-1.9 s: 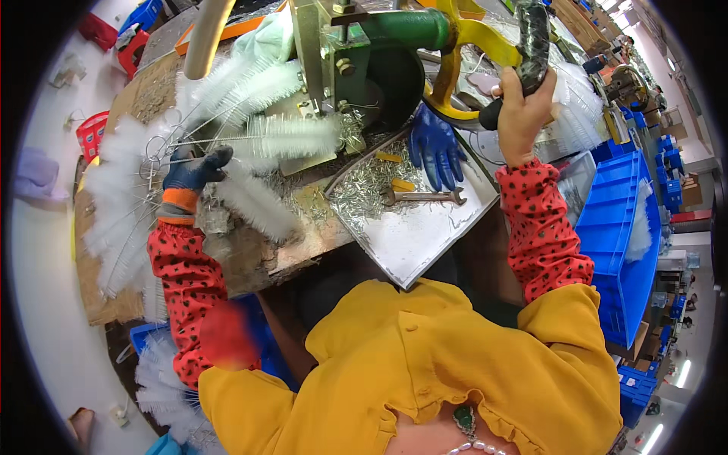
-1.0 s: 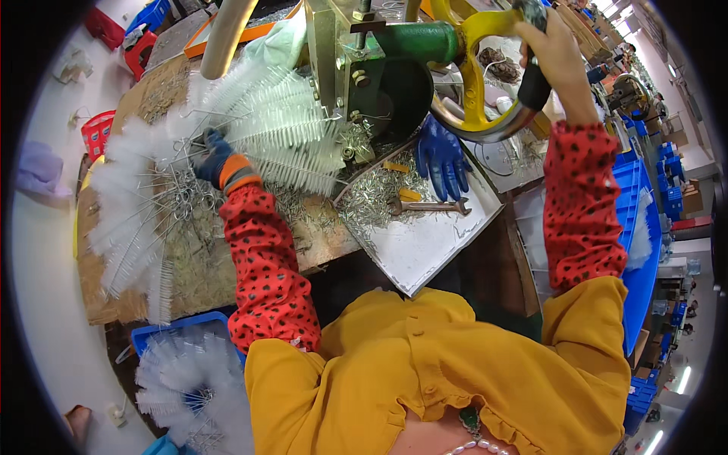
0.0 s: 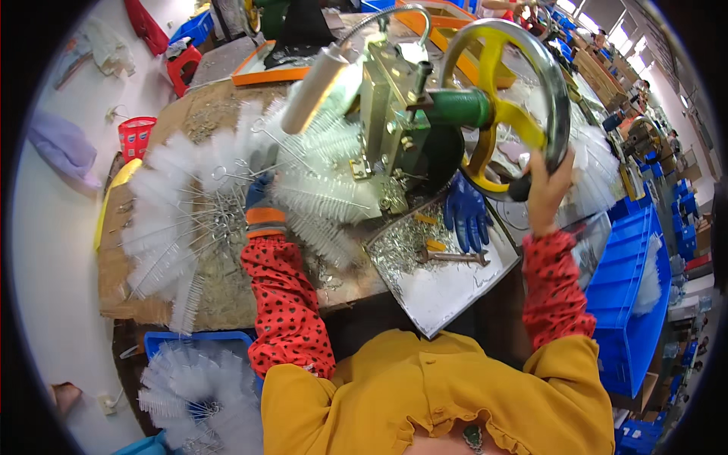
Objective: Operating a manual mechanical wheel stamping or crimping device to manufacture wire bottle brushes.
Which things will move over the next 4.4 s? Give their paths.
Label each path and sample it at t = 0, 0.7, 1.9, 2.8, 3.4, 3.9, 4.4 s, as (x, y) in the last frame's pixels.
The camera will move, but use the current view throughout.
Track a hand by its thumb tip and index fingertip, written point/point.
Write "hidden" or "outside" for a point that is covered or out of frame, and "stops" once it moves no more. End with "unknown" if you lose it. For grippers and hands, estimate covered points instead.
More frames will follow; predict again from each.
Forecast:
bunch of white bottle brushes: (316, 182) (312, 178) (322, 180) (334, 167) (296, 148) (299, 150) (301, 156)
left hand: (268, 170)/(270, 159) (276, 178)/(286, 170) (288, 182)/(296, 185) (298, 168)/(298, 172) (274, 169)/(276, 175) (275, 169)/(278, 175) (263, 166)/(272, 166)
right hand: (532, 152)/(546, 142) (315, 202)/(306, 155) (534, 139)/(548, 125) (531, 138)/(551, 128) (539, 95)/(548, 83) (529, 63)/(534, 59) (534, 141)/(550, 128)

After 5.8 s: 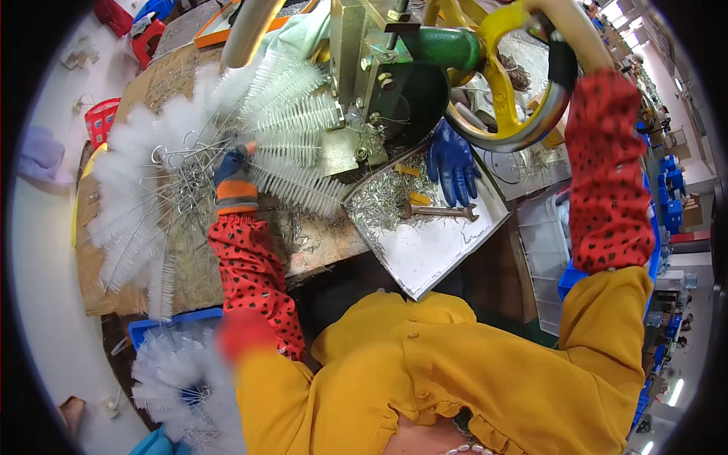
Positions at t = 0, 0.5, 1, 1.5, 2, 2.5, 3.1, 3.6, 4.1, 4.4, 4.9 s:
yellow-spoked metal handwheel: (500, 55) (498, 53) (496, 51) (476, 45) stops
bunch of white bottle brushes: (287, 131) (287, 132) (289, 132) (310, 143) (290, 134) (281, 148) (212, 192) (217, 174) (235, 203) (178, 153) (166, 172)
left hand: (247, 145)/(248, 146) (248, 140)/(248, 147) (246, 138)/(246, 143) (260, 169)/(279, 159) (270, 172)/(277, 171) (262, 154)/(255, 152) (180, 143)/(109, 146) (195, 131)/(182, 121) (249, 170)/(240, 149) (141, 148)/(142, 133) (93, 199)/(92, 193)
right hand: (530, 4)/(529, 12) (537, 41)/(542, 42) (530, 54)/(547, 54) (473, 76)/(492, 42) (195, 163)/(191, 149) (202, 151)/(212, 142) (155, 82)/(145, 111) (134, 116)/(145, 76) (114, 192)/(118, 167) (186, 218)/(157, 204) (238, 267)/(210, 245)

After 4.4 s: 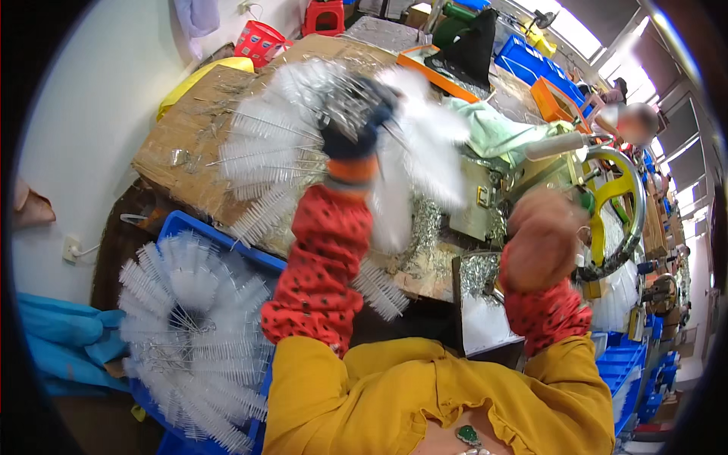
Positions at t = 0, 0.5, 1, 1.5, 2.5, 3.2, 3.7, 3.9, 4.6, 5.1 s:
bunch of white bottle brushes: (400, 142) (340, 137) (346, 151) (338, 182) (362, 249) (205, 283) (175, 288) stops
bunch of white bottle brushes: (290, 102) (290, 102) (290, 102) (290, 102) (290, 102) (290, 102) (311, 100) (328, 95) (350, 104) (416, 94)
small bunch of white bottle brushes: (259, 165) (259, 165) (259, 165) (259, 165) (259, 165) (259, 165) (259, 165) (268, 140) (292, 153) (295, 160)
few loose white bottle brushes: (379, 290) (379, 290) (369, 288) (400, 255) hidden hidden hidden hidden hidden hidden
left hand: (380, 110)/(380, 98) (264, 93)/(265, 88) (264, 121)/(266, 118) (330, 90)/(299, 69) (366, 199)/(344, 173) (173, 309)/(185, 298) (302, 230)/(294, 174) (337, 160)/(342, 144) (366, 177)/(364, 172) (365, 184)/(365, 184)
right hand: (497, 219)/(488, 195) (338, 256)/(333, 221) (295, 202)/(287, 193) (460, 190)/(443, 187) (404, 205)/(367, 136) (354, 177)/(362, 141) (325, 144)/(359, 111) (349, 144)/(364, 131) (347, 155)/(367, 150) (408, 142)/(426, 139)

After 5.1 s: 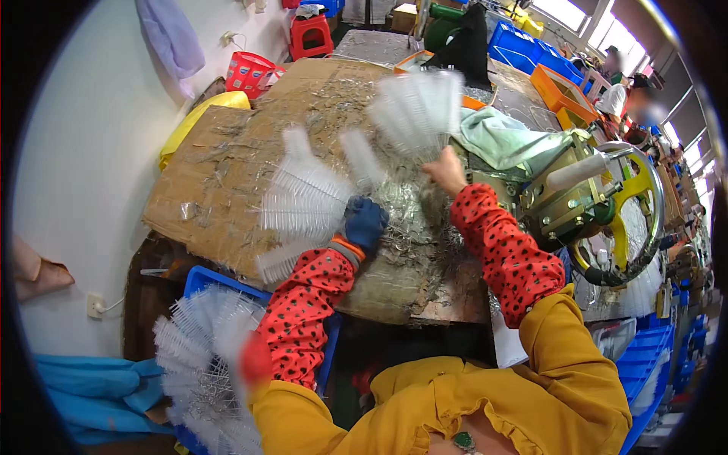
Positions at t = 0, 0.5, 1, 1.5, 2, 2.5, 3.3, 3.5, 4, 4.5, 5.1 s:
bunch of white bottle brushes: (419, 116) (375, 145) (473, 107) (356, 100) (346, 98) (419, 169) (457, 260) (415, 281) (426, 252) (417, 288) (438, 285)
small bunch of white bottle brushes: (305, 205) (312, 209) (290, 195) (209, 175) (259, 181) (274, 177) (281, 165) stops
white gooseneck work lamp: (576, 173) (576, 173) (576, 173) (576, 173) (576, 173) (576, 173) (576, 173) (576, 173) (576, 173) (549, 199) (557, 198)
left hand: (381, 218)/(381, 217) (396, 229)/(394, 226) (367, 203)/(370, 198) (296, 183)/(293, 189) (327, 213)/(333, 209) (333, 216)/(345, 186) (467, 270)/(464, 257) (420, 222)/(428, 194) (416, 196)/(413, 170) (357, 227)/(375, 222) (379, 222)/(388, 230)
right hand: (417, 166)/(435, 159) (379, 205)/(388, 202) (432, 133)/(428, 134) (358, 168)/(382, 147) (381, 164)/(389, 138) (397, 217)/(398, 208) (538, 327)/(517, 279) (446, 258)/(457, 218) (430, 184)/(429, 154) (475, 236)/(503, 197) (440, 263)/(450, 224)

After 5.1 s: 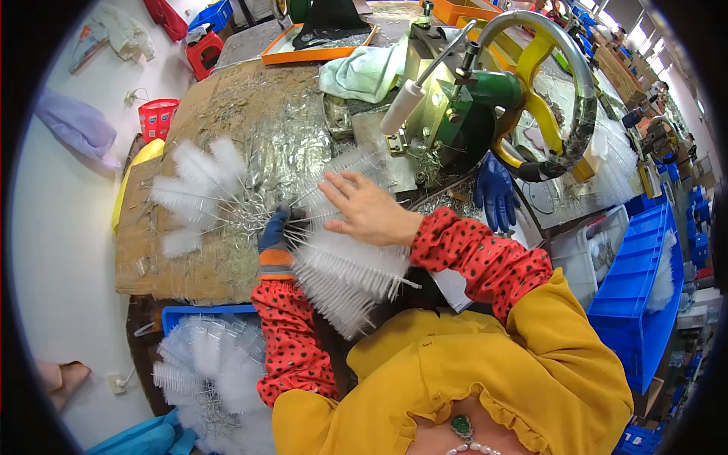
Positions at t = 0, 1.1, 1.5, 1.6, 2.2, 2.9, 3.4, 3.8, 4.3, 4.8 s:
yellow-spoked metal handwheel: (535, 96) (542, 101) (541, 99) (540, 99) (546, 101) (546, 103) (544, 107) (547, 105) (547, 112) (548, 102)
bunch of white bottle brushes: (344, 245) (337, 214) (350, 210) (348, 209) (344, 203) (349, 202) (342, 203) (351, 191) (351, 189) (344, 179)
left hand: (276, 207)/(290, 210) (277, 161)/(287, 162) (292, 155)/(304, 159) (294, 155)/(306, 159) (285, 159)/(291, 151) (290, 155)/(294, 146) (288, 169)/(294, 167) (289, 157)/(297, 155) (291, 153)/(299, 149) (278, 158)/(284, 149)
right hand: (331, 223)/(326, 181) (549, 35)/(552, 42) (536, 28)/(537, 32) (536, 26)/(539, 32) (564, 129)/(573, 122) (567, 103)/(578, 98) (572, 84)/(585, 72) (547, 32)/(552, 40) (560, 137)/(574, 129) (556, 40)/(560, 38)

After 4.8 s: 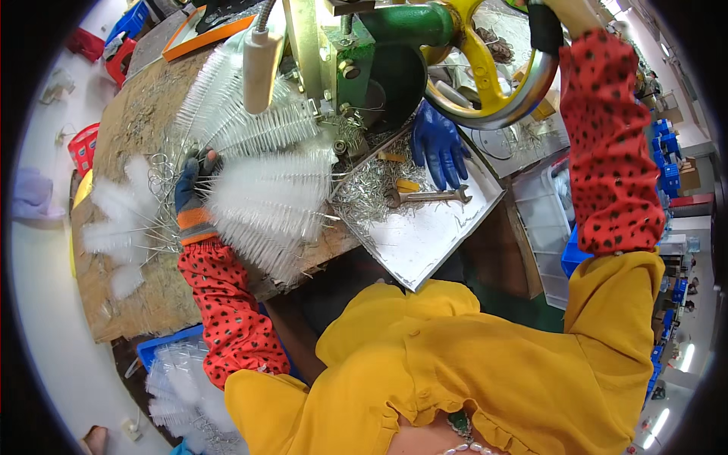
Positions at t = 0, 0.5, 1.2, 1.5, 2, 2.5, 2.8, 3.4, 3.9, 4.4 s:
left hand: (189, 164)/(193, 152) (191, 161)/(199, 147) (193, 178)/(195, 162) (192, 173)/(191, 162) (190, 164)/(189, 156) (185, 156)/(189, 148) (185, 150)/(189, 144) (206, 154)/(206, 149) (199, 144)/(203, 142) (205, 138)/(206, 139)
right hand: outside (511, 68)/(532, 57) (511, 77)/(531, 71) (528, 22)/(539, 8) outside (523, 52)/(537, 45) outside (508, 73)/(533, 66) outside (516, 56)/(546, 49)

